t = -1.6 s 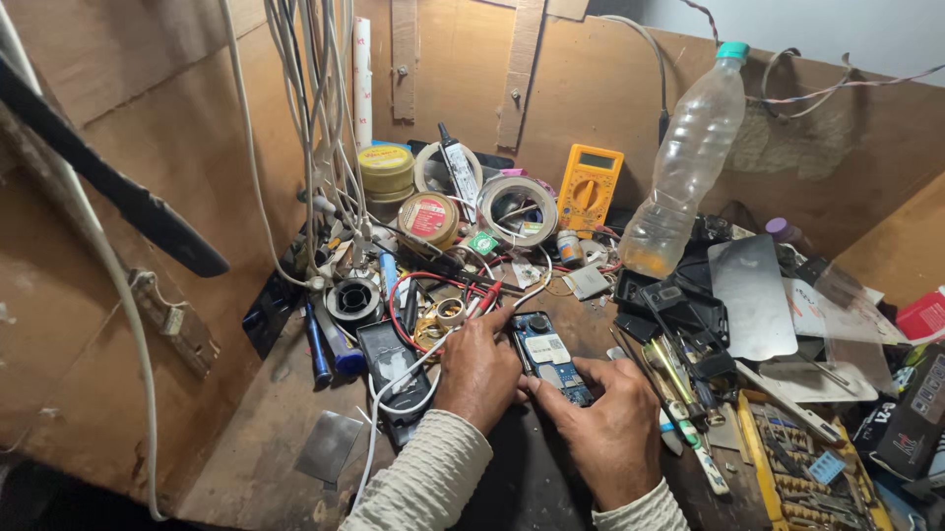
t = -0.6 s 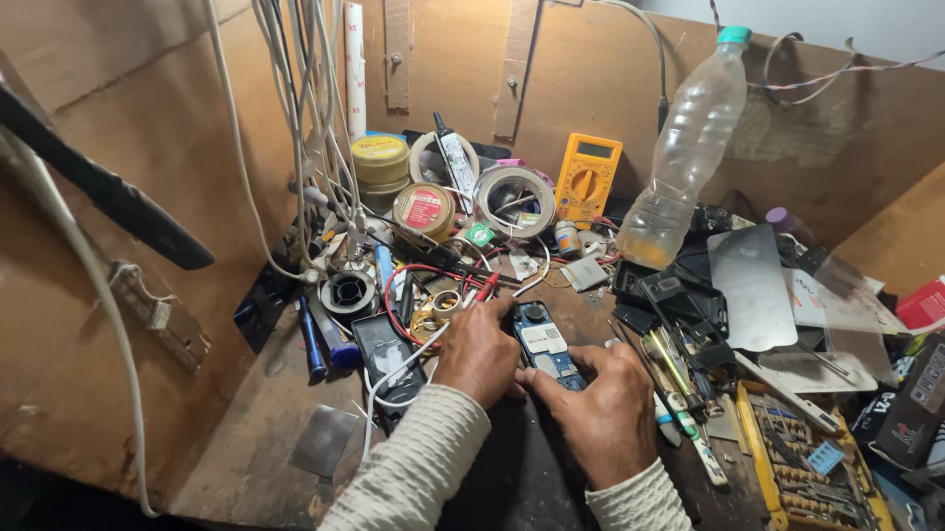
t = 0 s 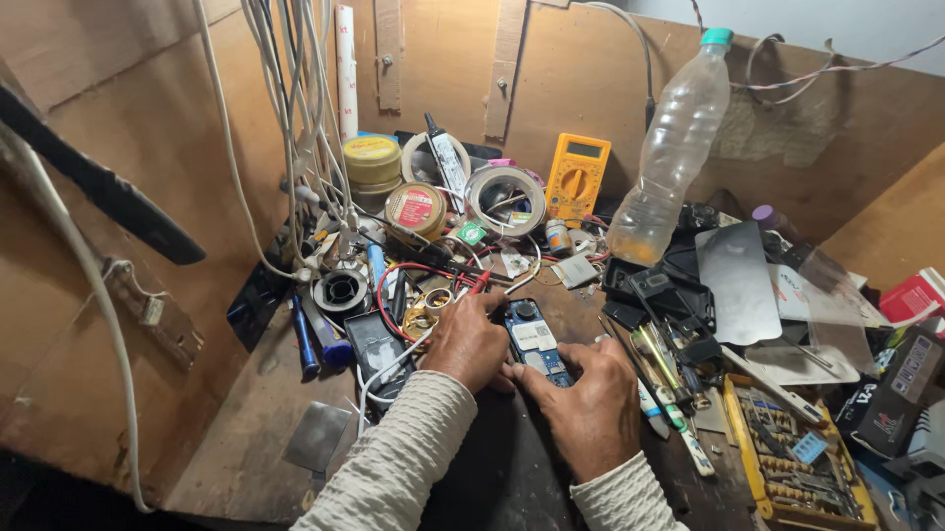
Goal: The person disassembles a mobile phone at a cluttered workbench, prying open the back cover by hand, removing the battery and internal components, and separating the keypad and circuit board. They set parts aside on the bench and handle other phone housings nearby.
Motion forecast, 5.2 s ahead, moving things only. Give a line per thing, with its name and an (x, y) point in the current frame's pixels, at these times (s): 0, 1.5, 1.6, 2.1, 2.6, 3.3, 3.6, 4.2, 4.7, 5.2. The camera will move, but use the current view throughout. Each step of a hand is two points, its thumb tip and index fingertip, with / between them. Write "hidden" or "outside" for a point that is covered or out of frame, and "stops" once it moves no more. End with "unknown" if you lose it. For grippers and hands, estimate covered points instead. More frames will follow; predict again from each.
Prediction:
opened mobile phone with blue circuit board: (533, 344) (535, 336) (535, 333) (530, 334) (535, 340) (547, 346) (551, 359) (545, 365) (545, 376) (540, 374)
left hand: (484, 331)/(503, 298) (510, 318)/(498, 287) (509, 319)/(496, 283) (539, 334)/(494, 285) (539, 343)/(505, 291) (550, 355)/(526, 283) (551, 366)/(537, 289) (555, 357)/(537, 293) (559, 367)/(543, 305) (542, 350)/(519, 311)
right hand: (513, 373)/(562, 353) (528, 384)/(579, 342) (530, 386)/(579, 345) (541, 392)/(570, 353) (571, 374)/(567, 366) (585, 365)/(580, 372) (566, 337)/(559, 344) (570, 344)/(561, 357) (568, 350)/(553, 354) (582, 354)/(572, 348)

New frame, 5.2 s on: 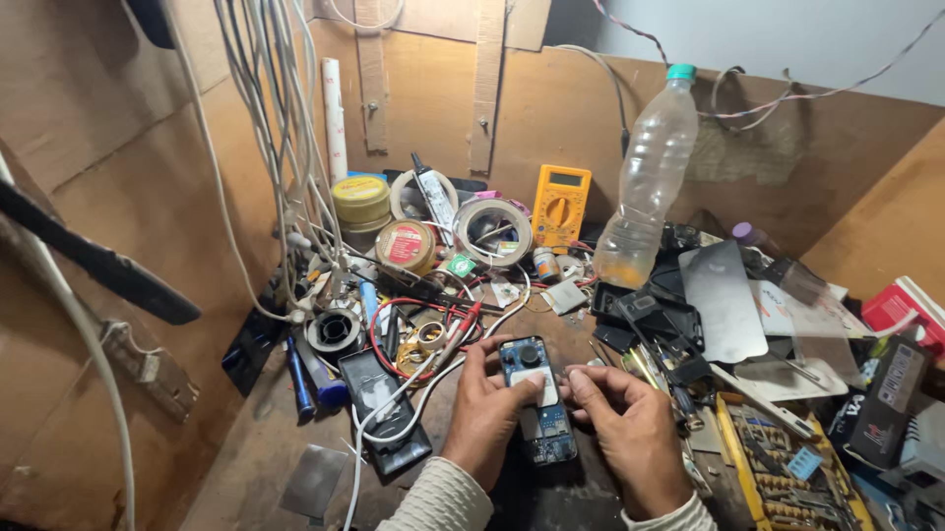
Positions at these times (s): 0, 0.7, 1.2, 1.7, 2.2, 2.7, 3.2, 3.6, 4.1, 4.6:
opened mobile phone with blue circuit board: (537, 400) (518, 385) (519, 395) stops
metal tweezers: hidden hidden hidden hidden hidden (670, 345) (701, 321) (549, 359) (538, 355) (533, 353)
left hand: (537, 376)/(513, 338) (513, 364)/(489, 333) (514, 374)/(501, 336) stops
right hand: (578, 378)/(568, 371) (660, 364)/(670, 372) (667, 380)/(672, 373) (647, 367)/(659, 370) (654, 361)/(669, 359) (679, 314)/(669, 305) (727, 294)/(707, 289) (557, 355)/(552, 372) (547, 354)/(549, 375) (541, 351)/(552, 363)

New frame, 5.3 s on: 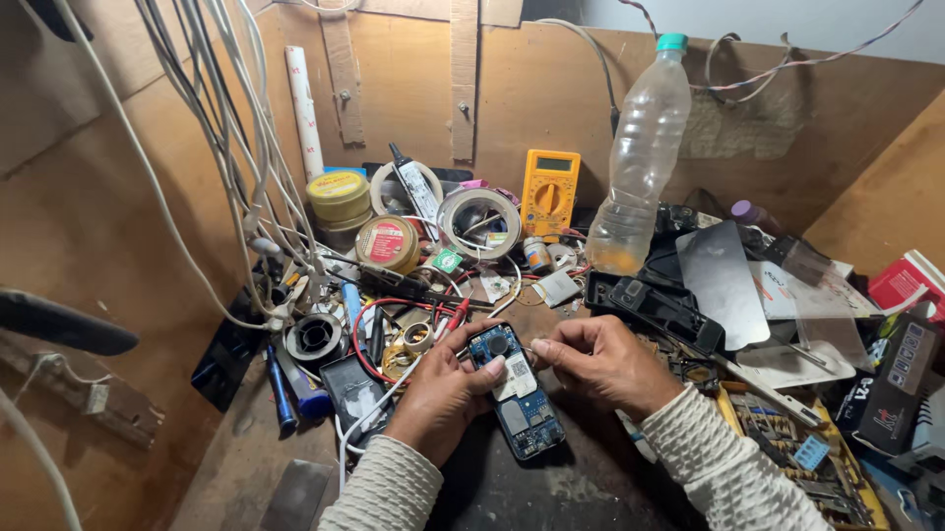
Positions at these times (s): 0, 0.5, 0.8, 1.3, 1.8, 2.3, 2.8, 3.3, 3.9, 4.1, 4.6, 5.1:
opened mobile phone with blue circuit board: (515, 391) (511, 393) (512, 393) (513, 394) (518, 397) (520, 399) (519, 403) (525, 403) (534, 411) (536, 408) (544, 407) (529, 388)
metal tweezers: (530, 350) (527, 349) (524, 345) (524, 350) (531, 353) (535, 355) (538, 362) (541, 362) (560, 369) (560, 369) (573, 372) (578, 330)
left hand: (503, 363)/(500, 327) (497, 362)/(497, 324) (499, 365)/(500, 328) (502, 364)/(505, 327) (504, 367)/(503, 330) (515, 367)/(508, 335) (524, 366)/(510, 340) (529, 363)/(512, 340) (537, 372)/(530, 356) (539, 367)/(529, 349) (544, 368)/(534, 351) (530, 366)/(507, 333)
right hand: (542, 346)/(551, 372) (533, 346)/(538, 373) (536, 352)/(540, 358) (531, 354)/(540, 361) (537, 351)/(550, 361) (542, 353)/(552, 361) (543, 361)/(556, 371) (546, 362)/(562, 370) (566, 374)/(585, 395) (569, 373)/(587, 384) (587, 375)/(599, 399) (595, 346)/(599, 359)

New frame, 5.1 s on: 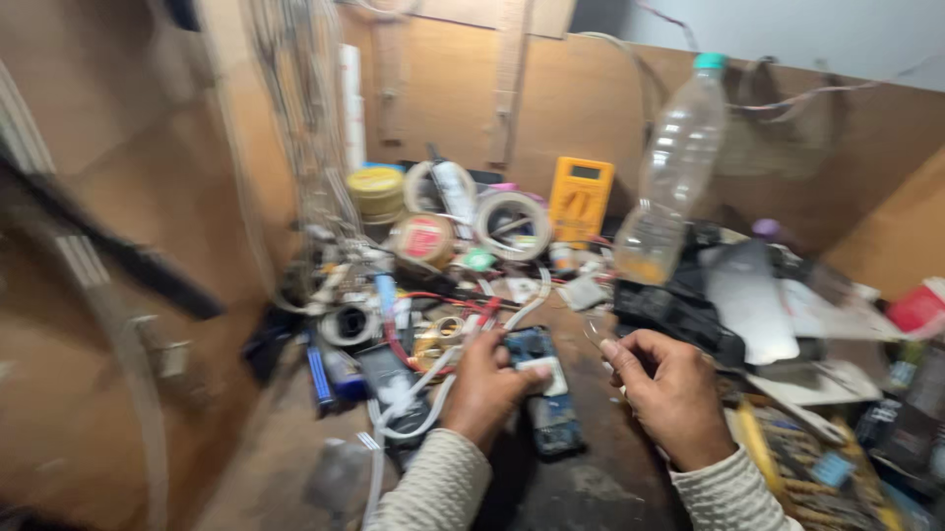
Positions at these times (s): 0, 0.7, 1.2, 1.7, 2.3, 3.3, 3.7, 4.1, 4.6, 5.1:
opened mobile phone with blue circuit board: (543, 391) (551, 394) (553, 395) (536, 375) (538, 379) (542, 375) (541, 368) (543, 366) (545, 369) (556, 387)
black inner phone housing frame: (684, 319) (684, 319) (684, 319) (684, 319) (676, 313) (598, 350) (541, 361) (542, 363) (544, 367) (556, 389)
metal tweezers: (598, 336) hidden hidden (576, 363) stops
left hand: (547, 370)/(524, 336) (551, 372)/(547, 355) (554, 371)/(549, 352) (531, 353)/(523, 333) (536, 366)/(523, 339) (481, 304)/(518, 330) (483, 302)/(503, 335) (486, 305)/(519, 327) (503, 310)/(526, 344) (525, 326)/(537, 337)
right hand: (613, 353)/(615, 367) (561, 328)/(554, 335) (551, 329)/(556, 338) (558, 381)/(564, 389) (641, 339)/(662, 327) (582, 377)/(624, 348) (534, 390)/(571, 350) (535, 392)/(570, 350) (522, 396)/(564, 342) (567, 348)/(564, 343)

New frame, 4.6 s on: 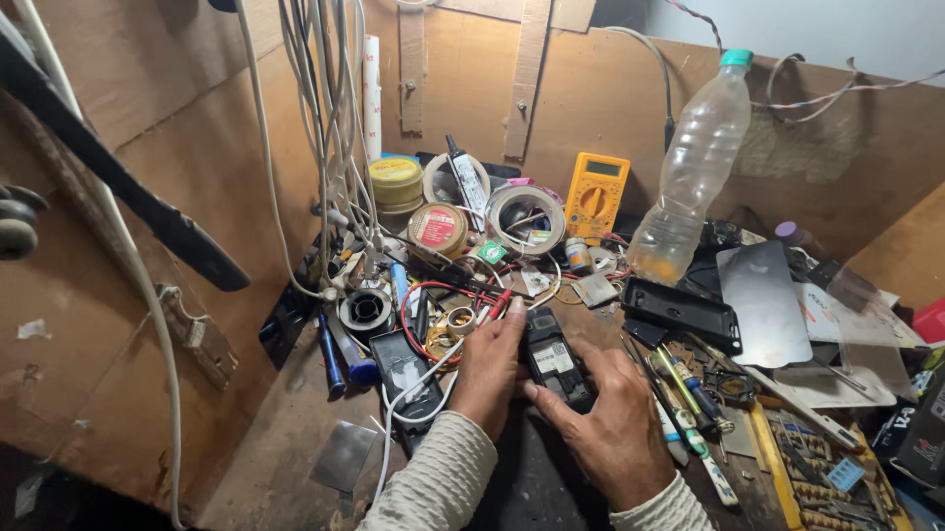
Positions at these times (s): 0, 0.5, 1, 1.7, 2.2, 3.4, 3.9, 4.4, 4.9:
opened mobile phone with blue circuit board: (555, 364) (566, 383) (587, 351) (585, 360) (618, 353) (580, 377) (579, 381) (573, 380) (569, 370)
black inner phone housing frame: (555, 361) (566, 383) (587, 351) (585, 360) (617, 353) (580, 377) (579, 381) (573, 380) (569, 370)
left hand: (515, 304)/(537, 339) (536, 321)/(548, 332) (581, 311)/(579, 307) (574, 320)/(575, 315) (593, 384)/(597, 368) (549, 370)/(556, 355) (547, 389)/(555, 356) (541, 398)/(540, 353) (532, 379)/(533, 346)
right hand: (532, 390)/(576, 339) (578, 345)/(575, 340) (596, 312)/(594, 301) (594, 329)/(598, 321) (664, 311)/(660, 312) (590, 368)/(587, 355) (593, 378)/(602, 346) (592, 377)/(600, 343) (591, 373)/(597, 326)

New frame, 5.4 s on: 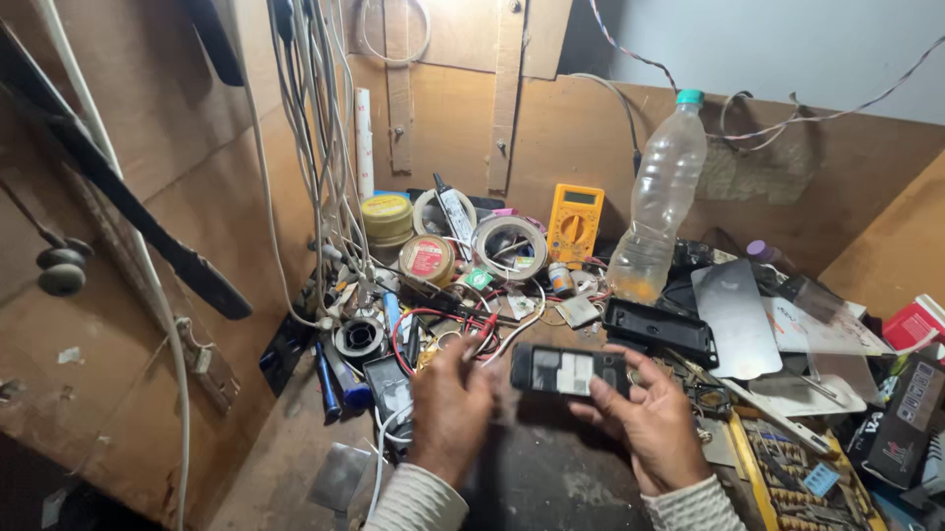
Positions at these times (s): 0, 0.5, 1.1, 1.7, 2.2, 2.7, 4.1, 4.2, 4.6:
opened mobile phone with blue circuit board: (570, 372) (575, 353) (570, 354) (562, 356) (562, 356) (562, 356) (574, 328) (578, 327) (606, 389)
black inner phone housing frame: (570, 372) (575, 353) (570, 354) (562, 356) (562, 356) (562, 356) (574, 328) (578, 327) (606, 389)
small white tape roll: (449, 342) (460, 344) (473, 347) (322, 362) (290, 323) (242, 337) (152, 353) stops
left hand: (482, 366)/(478, 337) (470, 345)/(460, 331) (474, 310)/(492, 316) (353, 333)/(398, 337) (379, 343)/(417, 345) (395, 344)/(428, 345) (559, 374)/(551, 309) (563, 375)/(547, 301) (569, 406)/(571, 381)
right hand: (598, 385)/(602, 351) (596, 366)/(639, 344) (480, 351)/(483, 293) (310, 382)/(300, 321) (288, 336)/(294, 299) (212, 363)/(260, 330) (609, 420)/(622, 411) (613, 404)/(631, 389) (633, 381)/(617, 373)

